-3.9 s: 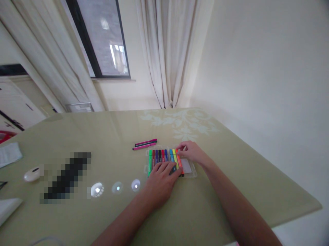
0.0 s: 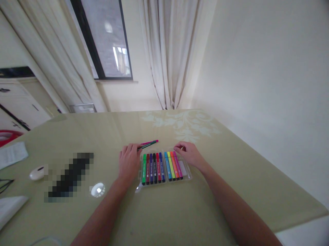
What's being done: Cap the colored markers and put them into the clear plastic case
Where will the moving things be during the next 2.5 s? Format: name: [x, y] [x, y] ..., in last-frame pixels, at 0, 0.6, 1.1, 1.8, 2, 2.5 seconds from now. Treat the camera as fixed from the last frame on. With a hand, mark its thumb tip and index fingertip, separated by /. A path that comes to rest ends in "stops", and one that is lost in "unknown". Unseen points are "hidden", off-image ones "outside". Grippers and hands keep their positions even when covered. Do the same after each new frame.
dark green marker: [147, 146] [164, 156] [180, 162] [179, 165] stops
left hand: [140, 150]/[141, 148] [163, 162]/[164, 160] [176, 183]/[177, 166] [178, 183]/[182, 170] [166, 164]/[169, 157] [136, 146]/[138, 149]
right hand: [174, 148]/[174, 150] [173, 145]/[169, 141] [179, 150]/[174, 148] [177, 155]/[174, 152] [177, 154]/[174, 152] [176, 152]/[174, 152]

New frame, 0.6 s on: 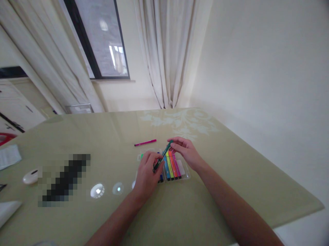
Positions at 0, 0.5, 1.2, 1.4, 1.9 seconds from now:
dark green marker: [163, 155] [179, 161] [177, 165] stops
left hand: [162, 161]/[162, 159] [175, 182]/[176, 165] [177, 182]/[181, 169] [165, 164]/[167, 157] [134, 147]/[136, 149]
right hand: [171, 144]/[168, 141] [178, 149]/[173, 147] [176, 154]/[173, 151] [176, 153]/[173, 151] [174, 151]/[173, 151]

